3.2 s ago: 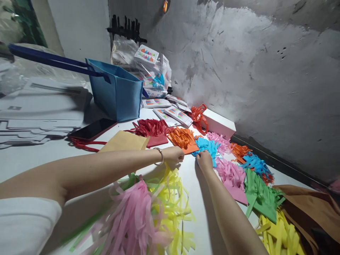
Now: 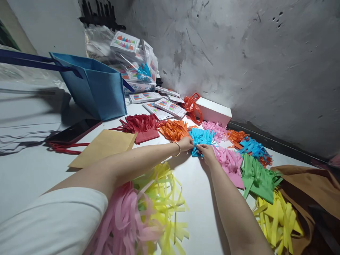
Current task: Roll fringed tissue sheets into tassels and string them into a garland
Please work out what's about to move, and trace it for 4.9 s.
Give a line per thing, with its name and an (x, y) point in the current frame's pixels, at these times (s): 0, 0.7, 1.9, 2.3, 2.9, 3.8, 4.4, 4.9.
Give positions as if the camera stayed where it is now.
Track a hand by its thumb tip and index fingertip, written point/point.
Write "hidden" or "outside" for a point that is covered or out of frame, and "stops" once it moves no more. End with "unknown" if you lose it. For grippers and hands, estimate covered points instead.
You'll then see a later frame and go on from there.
blue fringed tissue sheet: hidden hidden hidden hidden hidden (206, 141) (207, 146) (281, 198)
right hand: (196, 144)/(196, 143) (196, 144)/(196, 143) (195, 146)/(195, 144) (195, 146)/(195, 144) (195, 145)/(196, 144) (196, 153)/(196, 144) (202, 163)/(204, 160) (330, 219)/(317, 216)

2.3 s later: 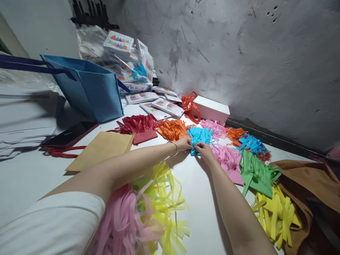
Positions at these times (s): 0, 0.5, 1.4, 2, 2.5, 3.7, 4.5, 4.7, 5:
blue fringed tissue sheet: hidden hidden (204, 139) (206, 144) (279, 193) outside hidden hidden hidden
right hand: (193, 145)/(194, 143) (194, 144)/(195, 143) (195, 152)/(194, 142) (201, 161)/(203, 158) (327, 212)/(314, 210) outside unknown

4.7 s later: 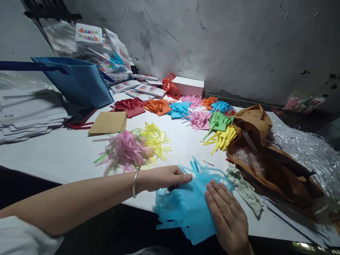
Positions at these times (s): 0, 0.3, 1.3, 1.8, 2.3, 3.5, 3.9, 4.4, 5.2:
blue fringed tissue sheet: (192, 203) (197, 192) (179, 183) (183, 180) (183, 180) (182, 179) (181, 179) (181, 180) (184, 181)
left hand: (196, 173)/(176, 185) (190, 177)/(201, 194) (162, 196)/(169, 186) (172, 193)/(175, 194) (171, 193)/(174, 196) (171, 190)/(171, 196) (167, 193)/(172, 196) (170, 192)/(171, 197) (175, 174)/(175, 176)
right hand: (218, 209)/(204, 194) (214, 198)/(209, 181) (192, 202)/(183, 192) (189, 197)/(184, 196) (188, 196)/(184, 198) (185, 196)/(181, 193) (188, 195)/(183, 192) (181, 195)/(181, 189) (186, 186)/(183, 187)

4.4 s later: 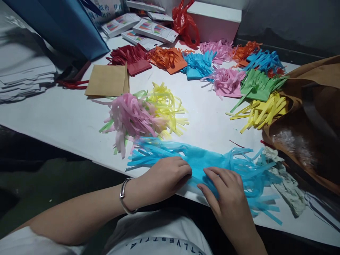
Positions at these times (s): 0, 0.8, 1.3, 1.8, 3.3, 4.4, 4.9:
blue fringed tissue sheet: (202, 164) (204, 164) (204, 166) (201, 164) (203, 172) (200, 169) (205, 174)
left hand: (188, 175)/(190, 180) (192, 153)/(192, 155) (193, 166)/(191, 168) (189, 163)/(188, 166) (190, 179)/(201, 180) (193, 169)/(194, 166) (191, 168)/(195, 172)
right hand: (204, 183)/(202, 174) (209, 171)/(204, 171) (217, 172)/(211, 167) (211, 176)/(203, 166) (213, 186)/(204, 177) (205, 174)/(200, 175) (277, 201)/(282, 192)

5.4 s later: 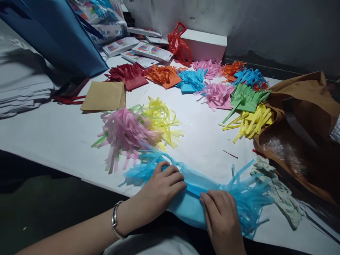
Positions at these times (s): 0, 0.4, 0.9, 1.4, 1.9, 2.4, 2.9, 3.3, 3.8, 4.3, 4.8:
blue fringed tissue sheet: (194, 190) (196, 188) (192, 187) (197, 188) (196, 179) (210, 166) (323, 241) (249, 249) (249, 239) (240, 216) (236, 207)
blue fringed tissue sheet: (189, 210) (189, 210) (189, 210) (189, 210) (189, 210) (204, 192) (195, 166) stops
left hand: (180, 185)/(187, 189) (184, 180)/(181, 183) (186, 185)/(188, 190) (185, 185)/(186, 184) (196, 180)/(190, 187) (191, 185)/(199, 179) (216, 189)/(224, 188) outside outside/(296, 246) (317, 198)/(312, 205) (291, 156)/(291, 160)
right hand: (206, 199)/(200, 195) (211, 191)/(206, 191) (199, 193)/(192, 193) (210, 192)/(206, 195) (204, 189)/(196, 188) (258, 185)/(250, 184) outside outside outside/(316, 243) (315, 241)/(293, 236) (306, 239)/(291, 234)

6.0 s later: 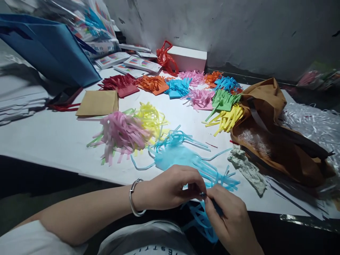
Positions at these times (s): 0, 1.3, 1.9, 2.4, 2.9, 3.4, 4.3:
blue fringed tissue sheet: (202, 216) (193, 217) (112, 124) (102, 120) stops
blue fringed tissue sheet: (178, 157) (178, 157) (179, 163) (184, 169) (189, 174) (186, 173) (185, 172)
left hand: (204, 196)/(205, 198) (190, 187)/(196, 194) (79, 95)/(71, 77) (174, 175)/(178, 175) (178, 170)/(177, 176) (176, 164)/(173, 169) (170, 178)/(175, 181)
right hand: (209, 197)/(204, 206) (197, 196)/(193, 198) (181, 182)/(178, 168) (191, 182)/(184, 169) (198, 178)/(196, 174) (193, 168)/(194, 166) (193, 183)/(189, 184)

